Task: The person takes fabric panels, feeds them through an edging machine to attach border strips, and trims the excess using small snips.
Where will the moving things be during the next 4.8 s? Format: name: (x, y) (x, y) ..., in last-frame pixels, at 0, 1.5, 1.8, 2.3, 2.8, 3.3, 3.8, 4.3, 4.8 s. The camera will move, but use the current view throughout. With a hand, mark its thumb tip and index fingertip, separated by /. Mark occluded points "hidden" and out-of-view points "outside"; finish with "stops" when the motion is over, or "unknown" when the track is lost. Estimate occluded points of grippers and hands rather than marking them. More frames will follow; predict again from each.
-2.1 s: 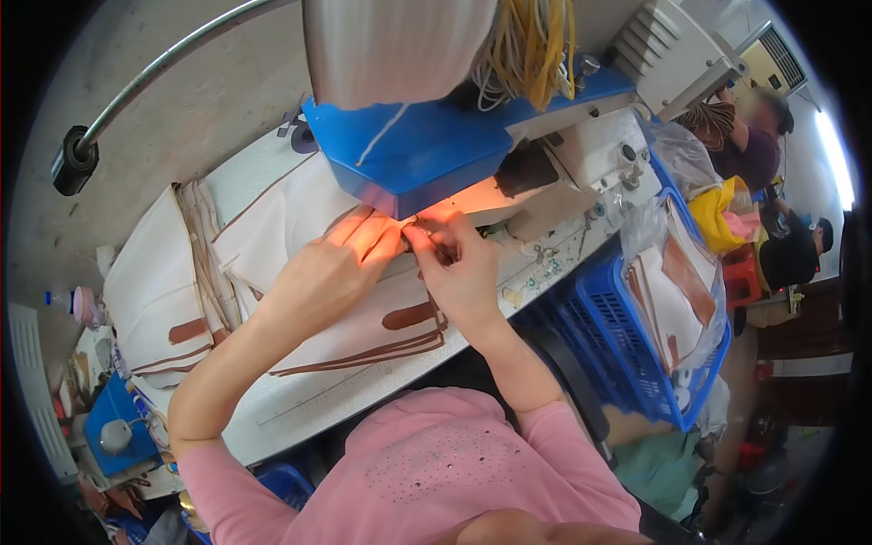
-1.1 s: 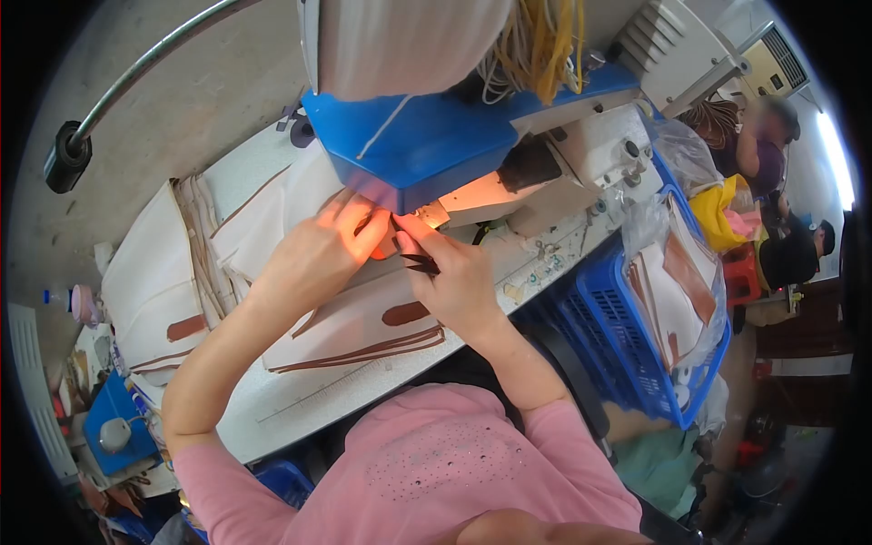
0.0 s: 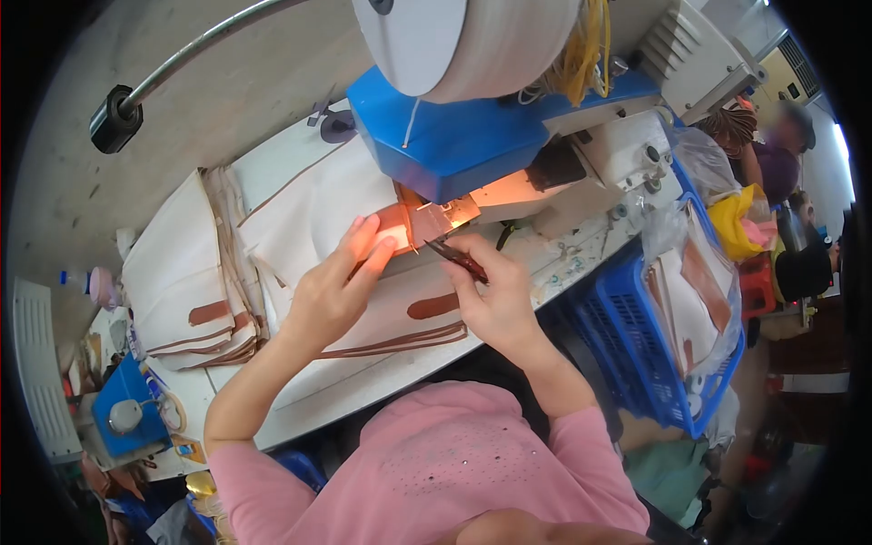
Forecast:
small dark thread snips: (458, 259) (492, 318) (473, 294) (485, 306) (487, 300) (486, 304) (452, 310) (465, 296) (482, 261)
white fabric panel with brown trim: (334, 221) (327, 289) (296, 269) (285, 223) stops
white fabric panel with brown trim: (174, 262) (174, 262) (174, 262) (174, 262) (175, 272) (174, 269) (363, 342) (374, 341) (390, 329)
left hand: (357, 265)/(388, 238) (312, 249)/(308, 235) (300, 228)/(297, 203) (221, 307)/(196, 291) (216, 305)/(203, 306) (200, 291)/(196, 298) (373, 308)/(368, 306) (348, 259)/(342, 254) (396, 248)/(416, 221)
right hand: (439, 267)/(438, 244) (475, 328)/(483, 337) (454, 302)/(460, 311) (464, 312)/(472, 311) (467, 303)/(477, 305) (465, 306)/(476, 312) (431, 308)/(440, 323) (439, 295)/(446, 279) (448, 248)/(454, 220)

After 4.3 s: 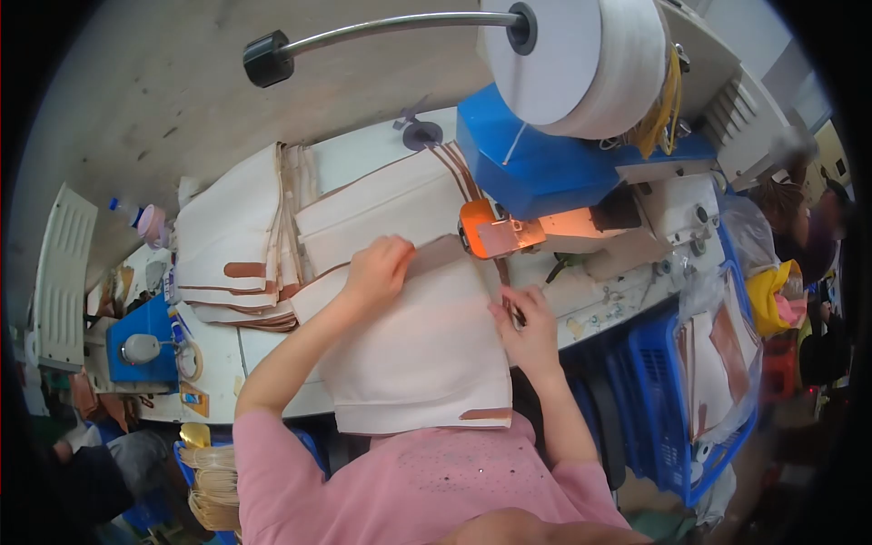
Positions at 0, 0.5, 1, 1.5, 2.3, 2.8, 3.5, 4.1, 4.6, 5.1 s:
small dark thread snips: (515, 313) (540, 281) (525, 268) (535, 265) (533, 249) (536, 253) (546, 286) (557, 306) (532, 246) (540, 255)
white fabric panel with brown trim: (416, 341) (445, 325) (460, 311) (462, 299) (459, 272) (460, 273) (468, 273) (457, 261) (439, 242) (430, 224)
left hand: (414, 257)/(409, 251) (468, 253)/(491, 233) (452, 249)/(482, 226) (482, 249)/(482, 218) (481, 194)/(475, 171) (485, 248)/(491, 228) (482, 229)/(481, 215) (478, 174)/(477, 169) (464, 144)/(459, 137) (487, 258)/(496, 235)
right hand: (493, 308)/(501, 295) (514, 263)/(522, 241) (517, 260)/(520, 224) (515, 248)/(521, 225) (512, 234)/(519, 231) (512, 232)/(519, 231) (516, 271)/(531, 253) (531, 292)/(534, 291) (513, 232)/(524, 242) (514, 233)/(520, 230)

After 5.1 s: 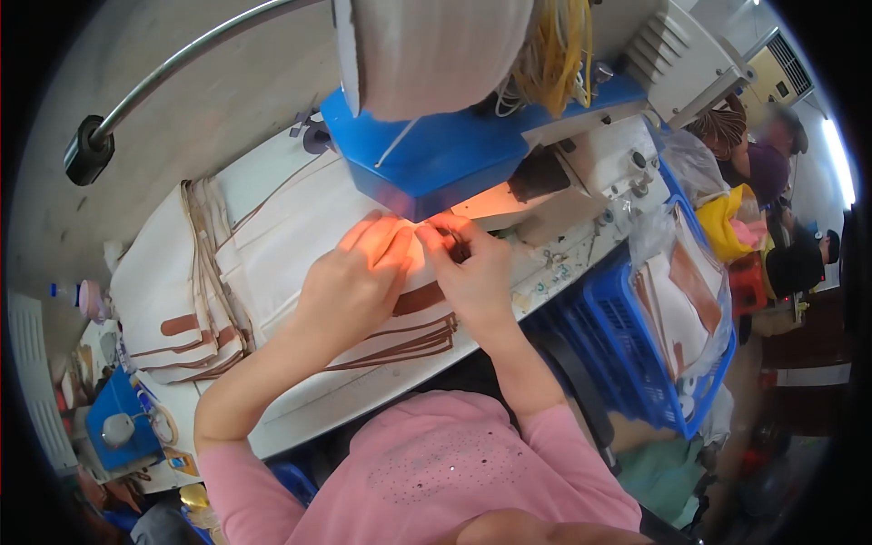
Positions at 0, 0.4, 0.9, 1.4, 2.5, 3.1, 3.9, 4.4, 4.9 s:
small dark thread snips: (456, 247) (459, 246) (456, 247) (459, 247) (437, 261) (428, 245) (446, 294) (452, 294) (440, 287)
white fabric panel with brown trim: (316, 252) (317, 249) (319, 244) (321, 242) (312, 231) (304, 235) (318, 281) (332, 272) (305, 281)
left hand: (396, 266)/(400, 238) (390, 264)/(390, 232) (384, 259)/(387, 234) (406, 276)/(402, 245) (365, 249)/(388, 219) (339, 250)/(366, 204) (389, 349)/(408, 322) (251, 238)/(244, 223) (186, 287)/(179, 285)
right hand: (422, 229)/(429, 224) (425, 230)/(431, 223) (425, 230)/(431, 221) (423, 232)/(431, 221) (416, 252)/(416, 226) (434, 265)/(440, 230) (424, 298)/(429, 304) (434, 296)/(441, 297) (426, 287)/(437, 291)

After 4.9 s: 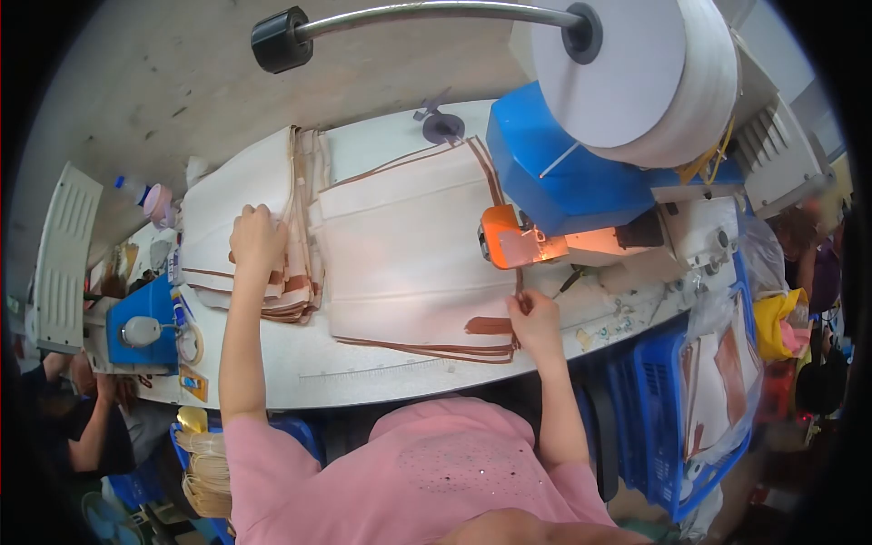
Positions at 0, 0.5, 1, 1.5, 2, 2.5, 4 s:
small dark thread snips: (522, 302) (517, 318) (501, 327) (545, 329) (558, 300) (560, 284) (555, 260)
white fabric panel with brown trim: (411, 256) (406, 204) stops
white fabric panel with brown trim: (238, 211) (272, 211) (412, 293) (423, 334) (463, 329) (467, 311) (479, 287)
left hand: (272, 224)/(265, 220) (330, 236)/(337, 243) (454, 202)/(451, 185) (436, 250)/(428, 247) (480, 261)/(495, 241) (481, 259)/(509, 234) (492, 224)/(509, 212)
right hand: (509, 298)/(517, 305) (494, 309)/(489, 321) (480, 325)/(489, 333) (525, 323)/(537, 315) (532, 282)/(533, 266) (538, 266)/(541, 241) (537, 241)/(547, 240)

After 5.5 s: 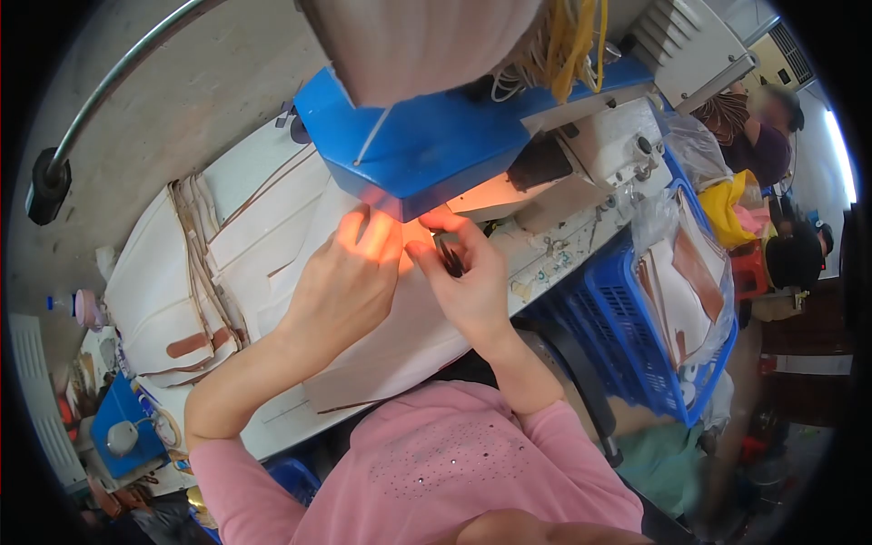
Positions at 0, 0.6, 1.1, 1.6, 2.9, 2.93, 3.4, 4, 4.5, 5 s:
small dark thread snips: (450, 256) (489, 301) (490, 290) (450, 236) (451, 240) (451, 240) (452, 240) (450, 240) (428, 263) (428, 273)
white fabric panel with brown trim: (368, 300) (373, 290) (362, 278) (338, 257) (304, 252) (304, 252) (298, 248) (289, 230) (288, 226) (283, 226)
left hand: (377, 268)/(379, 243) (371, 220)/(374, 208) (350, 150)/(355, 137) (338, 125)/(333, 119) (377, 265)/(381, 225) (377, 264)/(381, 225) (398, 297)/(391, 241) (367, 263)/(378, 226) (363, 258)/(378, 221) (357, 245)/(367, 218)
right hand: (413, 249)/(424, 226) (450, 302)/(458, 298) (454, 285)/(457, 285) (414, 231)/(430, 228) (416, 226)/(424, 216) (415, 226)/(424, 216) (415, 231)/(426, 217) (415, 228)/(420, 212) (410, 260)/(405, 221) (411, 273)/(410, 230)

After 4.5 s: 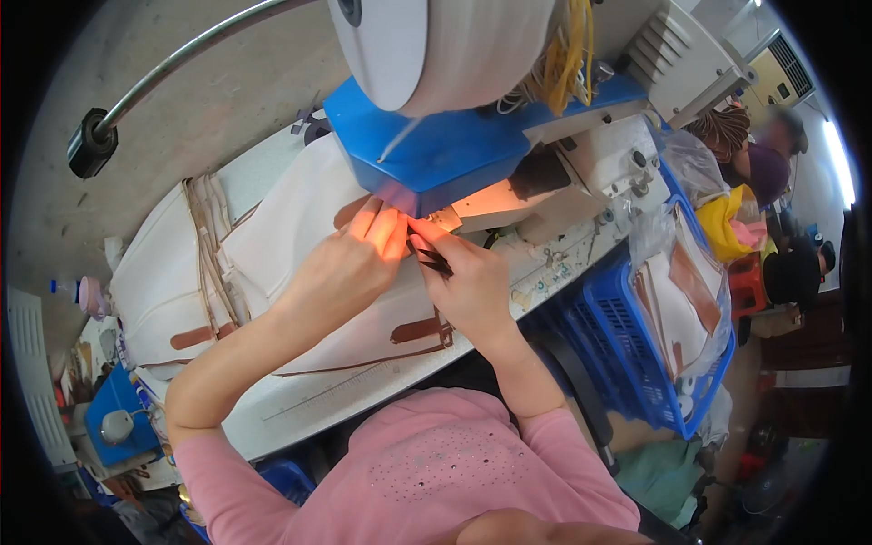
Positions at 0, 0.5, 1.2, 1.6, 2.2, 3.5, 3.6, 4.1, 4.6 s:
small dark thread snips: (435, 262) (435, 270) (412, 239) (446, 284) (433, 319) (454, 327) (447, 333) (446, 329) (444, 317)
white fabric panel with brown trim: (307, 221) (301, 221) (295, 226) (298, 232) (297, 253) (296, 258) stops
left hand: (375, 254)/(391, 221) (369, 243)/(380, 218) (339, 271)/(364, 225) (342, 291)/(368, 256) (373, 311)/(395, 283) (383, 306)/(383, 298) (381, 308)/(383, 298) (385, 308)/(388, 297) (389, 303)/(384, 294)
right hand: (419, 259)/(416, 222) (420, 270)/(419, 230) (421, 258)/(428, 235) (418, 280)/(419, 272) (397, 324)/(399, 317) (419, 307)/(418, 292) (418, 309)/(417, 294) (412, 307)/(416, 290) (410, 308)/(414, 288)

